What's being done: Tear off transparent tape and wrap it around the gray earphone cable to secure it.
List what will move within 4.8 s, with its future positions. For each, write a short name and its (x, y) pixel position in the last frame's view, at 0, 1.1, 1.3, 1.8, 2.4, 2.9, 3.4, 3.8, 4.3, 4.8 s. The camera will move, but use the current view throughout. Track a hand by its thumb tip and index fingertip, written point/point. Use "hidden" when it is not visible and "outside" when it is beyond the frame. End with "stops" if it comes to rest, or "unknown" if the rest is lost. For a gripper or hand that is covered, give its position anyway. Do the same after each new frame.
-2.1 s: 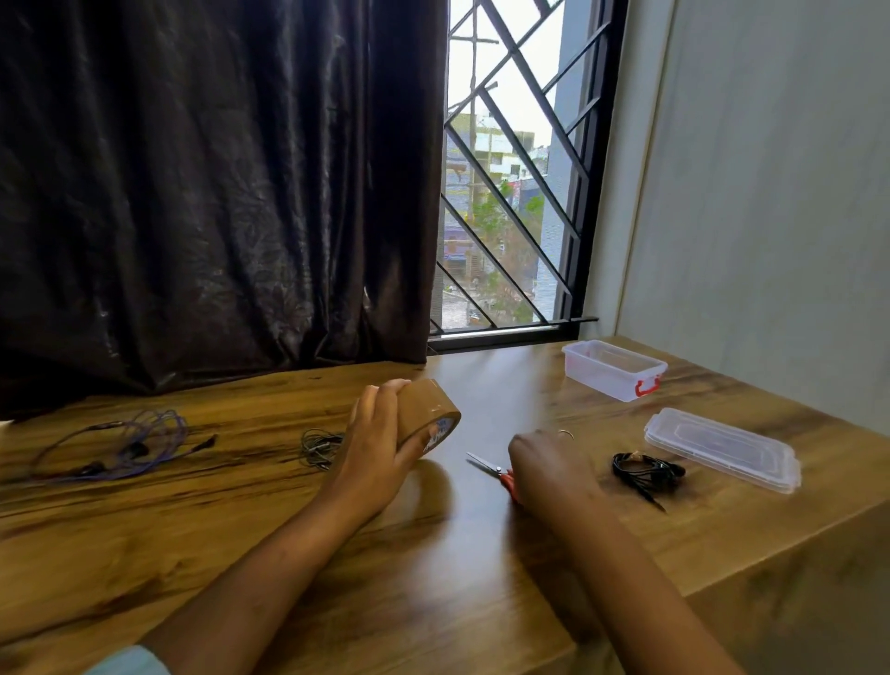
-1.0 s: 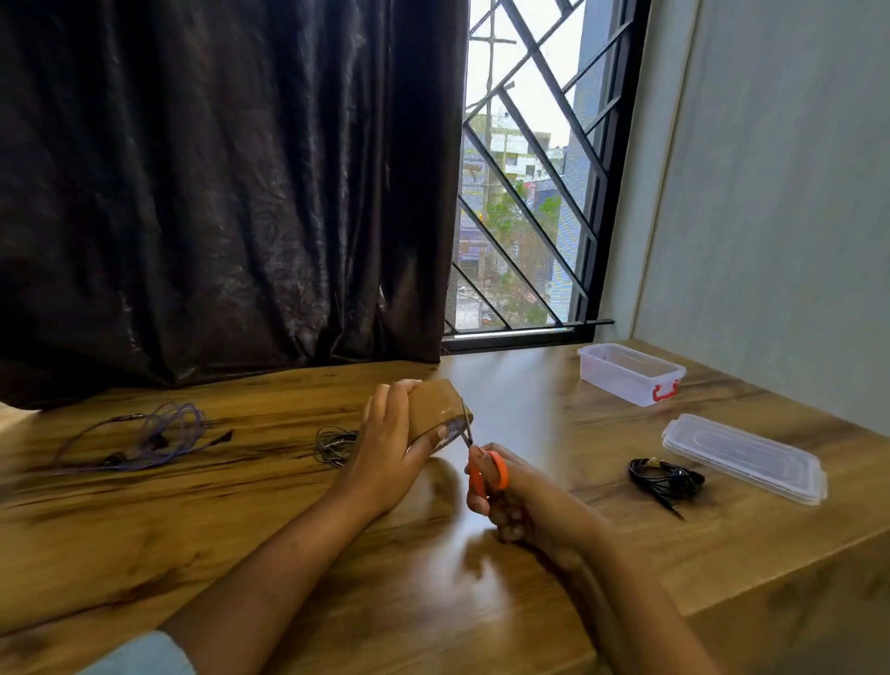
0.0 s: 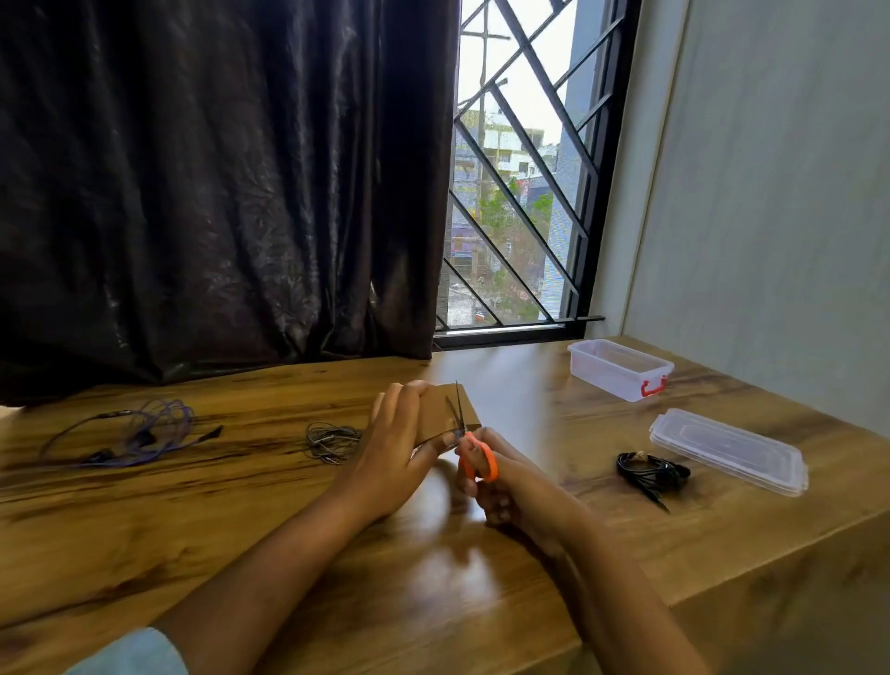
brown tape roll: (442, 412) (431, 410) (432, 409) (440, 412) (429, 415) (427, 408) (418, 402) (421, 402) (426, 407) (434, 416)
orange-handled scissors: (469, 438) (467, 452) (465, 452) (468, 442) (498, 430) (469, 445) hidden hidden hidden (481, 444)
left hand: (455, 432)/(435, 383) (443, 430)/(425, 383) (445, 429)/(427, 382) (453, 431)/(432, 384) (428, 414)/(414, 371) (432, 420)/(421, 371) (421, 419)/(408, 367) (425, 422)/(411, 370) (434, 430)/(418, 382) (457, 439)/(429, 406)
right hand: (459, 442)/(447, 457) (460, 446)/(458, 470) (457, 447)/(456, 470) (450, 439)/(449, 456) (464, 444)/(510, 440) (473, 449)/(477, 446) (439, 408)/(428, 400) (440, 412)/(437, 417) (456, 395)/(456, 399) (498, 405)/(478, 409)

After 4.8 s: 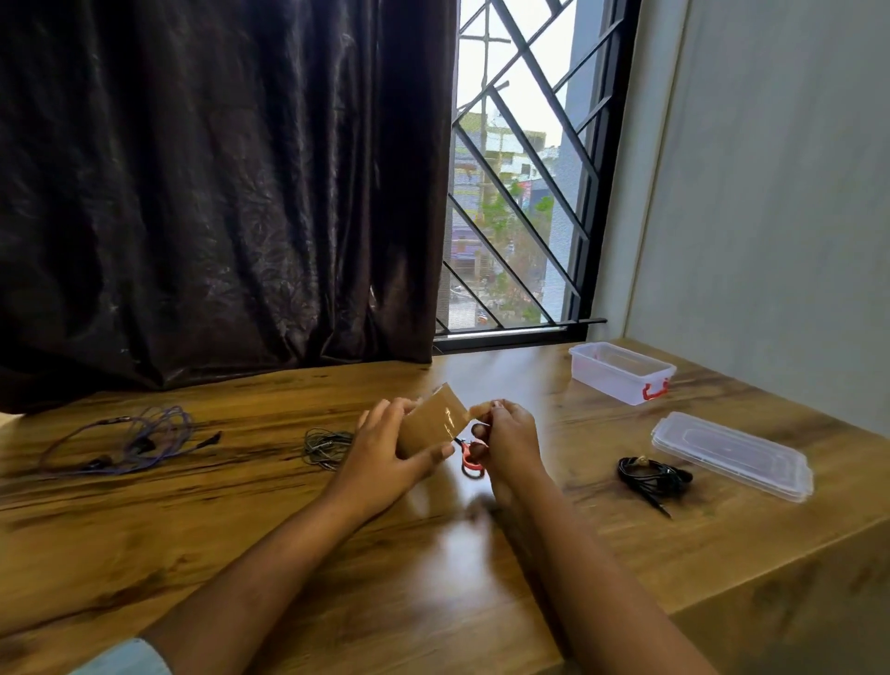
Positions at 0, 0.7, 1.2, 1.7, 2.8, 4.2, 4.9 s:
brown tape roll: (432, 422) (435, 404) (538, 408) stops
gray earphones: (328, 448) (328, 448) (328, 448) (328, 448) (328, 448) (351, 451) (344, 442)
small strip of tape: (478, 411) (549, 442) (577, 412) hidden (361, 392) (344, 425) (342, 413)
left hand: (455, 444)/(427, 411) (450, 429)/(433, 422) (535, 414)/(528, 407) (500, 432)/(480, 432) (297, 402)/(292, 418) (332, 434)/(327, 418) (337, 420)/(356, 415)
right hand: (497, 410)/(476, 414) (567, 422)/(558, 415) (581, 414)/(577, 407) (523, 419)/(523, 424) (364, 390)/(349, 376) (347, 414)/(339, 404) (353, 409)/(332, 401)

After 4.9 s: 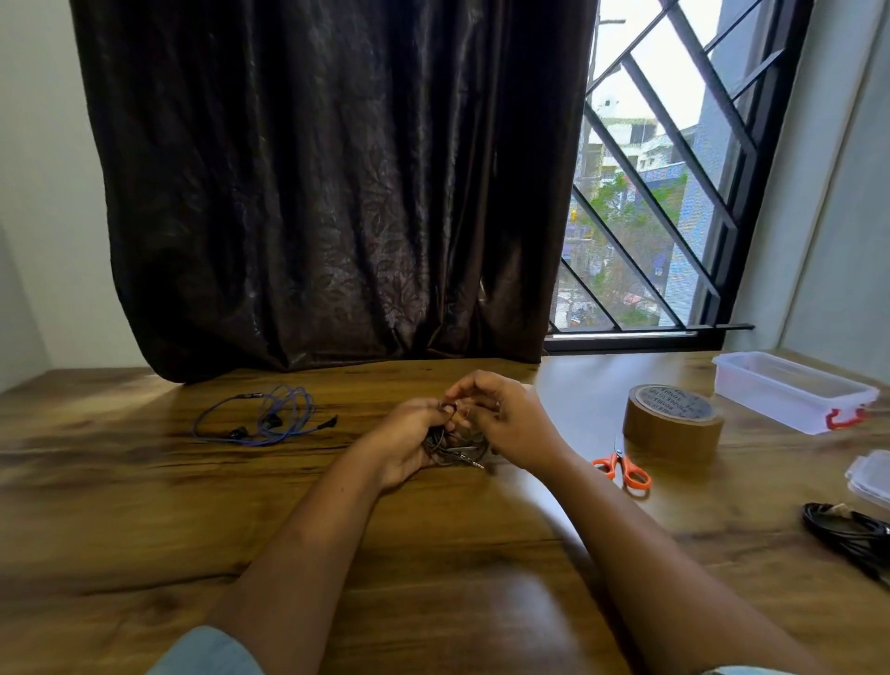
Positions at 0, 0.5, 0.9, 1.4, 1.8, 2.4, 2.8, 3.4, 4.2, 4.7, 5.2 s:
gray earphones: (456, 440) (458, 440) (461, 435) (467, 431) (469, 432) (475, 430) (478, 429) (477, 435) (470, 433) stops
small strip of tape: (458, 409) (458, 407) (461, 408) (471, 406) (470, 407) (469, 401) (469, 404) (477, 402) (461, 401) (463, 397) (475, 397)
left hand: (451, 415)/(470, 412) (462, 404)/(472, 406) (465, 406)/(474, 398) (471, 418)/(484, 404) (473, 413)/(475, 409) (459, 399)/(461, 399) (457, 400)/(461, 396) (483, 413)/(482, 400) (449, 387)/(466, 399) (457, 394)/(474, 405) (469, 401)/(477, 401)
right hand: (468, 406)/(448, 396) (461, 413)/(446, 387) (465, 419)/(442, 386) (468, 424)/(455, 380) (471, 391)/(469, 396) (469, 385)/(463, 396) (467, 391)/(462, 414) (480, 382)/(474, 390) (466, 394)/(459, 393) (466, 401)/(470, 392) (475, 396)/(478, 387)

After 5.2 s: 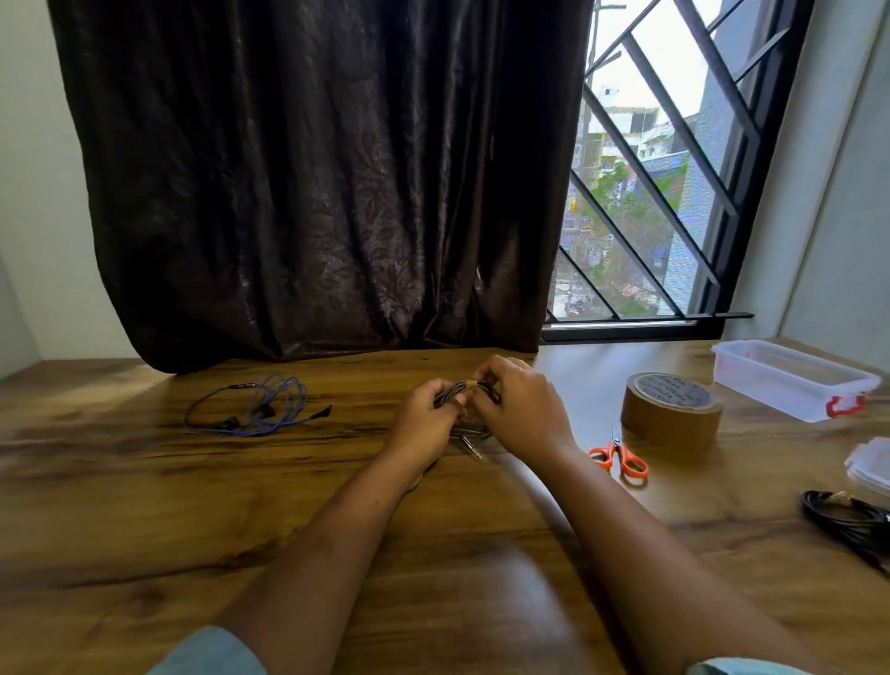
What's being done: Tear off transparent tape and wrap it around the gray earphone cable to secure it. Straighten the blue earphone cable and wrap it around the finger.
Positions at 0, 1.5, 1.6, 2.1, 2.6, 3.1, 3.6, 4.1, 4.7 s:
gray earphones: (467, 416) (696, 486) (692, 483) (670, 481) (745, 493) stops
blue earphones: (257, 406) (257, 406) (257, 406) (257, 406) (272, 401) (316, 401) (381, 418) (394, 415) (392, 420)
left hand: (464, 390)/(473, 390) (745, 490)/(732, 478) (751, 486)/(727, 467) (684, 462)/(691, 451) (261, 426)/(261, 410) (300, 420)/(304, 407) (321, 419)/(322, 401) (346, 432)/(326, 402) (328, 429)/(324, 401)
right hand: (470, 384)/(474, 375) (833, 501)/(818, 500) (830, 500)/(813, 496) (782, 505)/(783, 499) (356, 513)/(355, 470) (341, 427)/(345, 395) (402, 431)/(396, 435) (459, 382)/(500, 362) (424, 416)/(416, 409)

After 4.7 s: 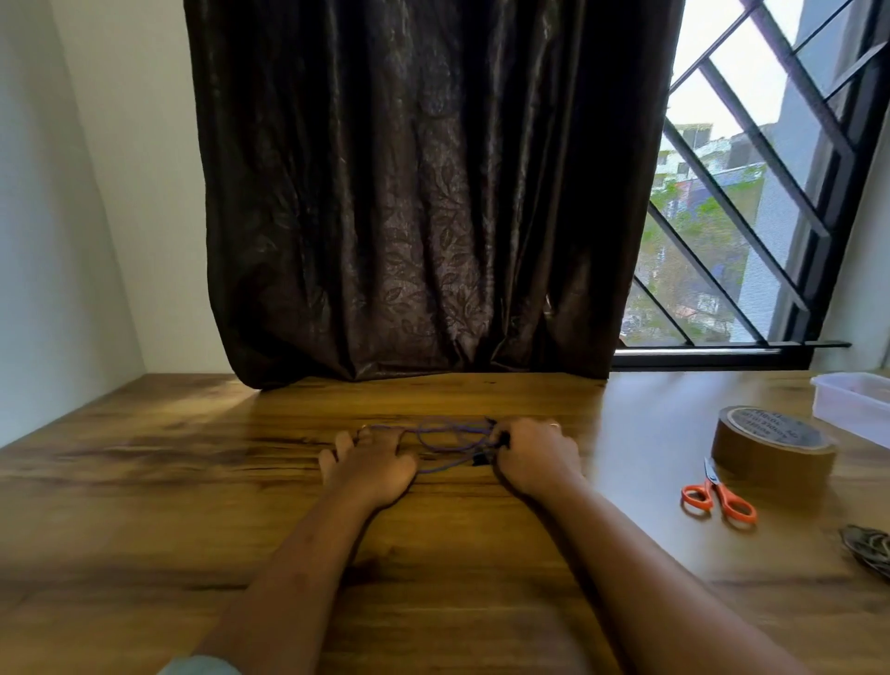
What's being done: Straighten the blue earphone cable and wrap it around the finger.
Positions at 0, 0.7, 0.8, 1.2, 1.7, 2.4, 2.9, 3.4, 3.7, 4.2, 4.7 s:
blue earphones: (456, 443) (446, 438) (455, 441) (471, 434) (472, 422) (443, 431) (437, 432) (456, 432) (466, 430) (469, 478) (453, 436)
left hand: (410, 451)/(403, 422) (390, 447)/(381, 439) (380, 448)/(373, 441) (361, 431)/(384, 433) (394, 457)/(380, 354) (396, 423)/(382, 355) (384, 437)/(350, 352) (360, 438)/(335, 374) (367, 434)/(363, 370) (451, 415)/(459, 429) (380, 370)/(402, 365)
right hand: (503, 442)/(493, 435) (454, 452)/(466, 427) (493, 439)/(511, 397) (535, 434)/(601, 377) (509, 437)/(591, 365) (591, 395)/(589, 408) (474, 440)/(467, 435) (602, 400)/(579, 405) (618, 418)/(615, 399) (435, 391)/(423, 430) (463, 405)/(455, 431)

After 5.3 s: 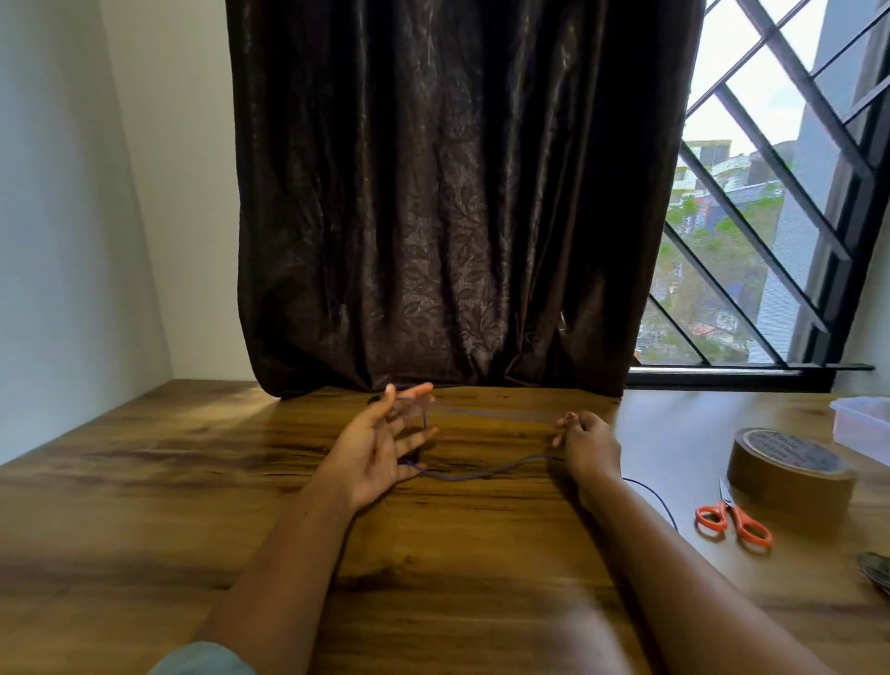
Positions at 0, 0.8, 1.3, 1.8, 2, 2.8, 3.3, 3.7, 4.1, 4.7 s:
blue earphones: (473, 445) (482, 460) (474, 485) (445, 459) (457, 459) (485, 462) (472, 450) (476, 487) (520, 469) (530, 502)
left hand: (400, 388)/(433, 389) (430, 372)/(412, 409) (483, 439)/(493, 439) (407, 433)/(407, 444) (438, 405)/(435, 418) (493, 471)/(476, 489) (451, 422)/(473, 422) (498, 436)/(503, 435) (425, 393)/(426, 416) (465, 412)/(466, 428)
right hand: (576, 413)/(557, 427) (498, 400)/(476, 408) (480, 420)/(483, 438) (499, 455)/(508, 476) (474, 451)/(467, 467) (525, 427)/(526, 419) (515, 410)/(493, 414) (498, 427)/(491, 417) (623, 410)/(599, 393) (492, 403)/(474, 404)

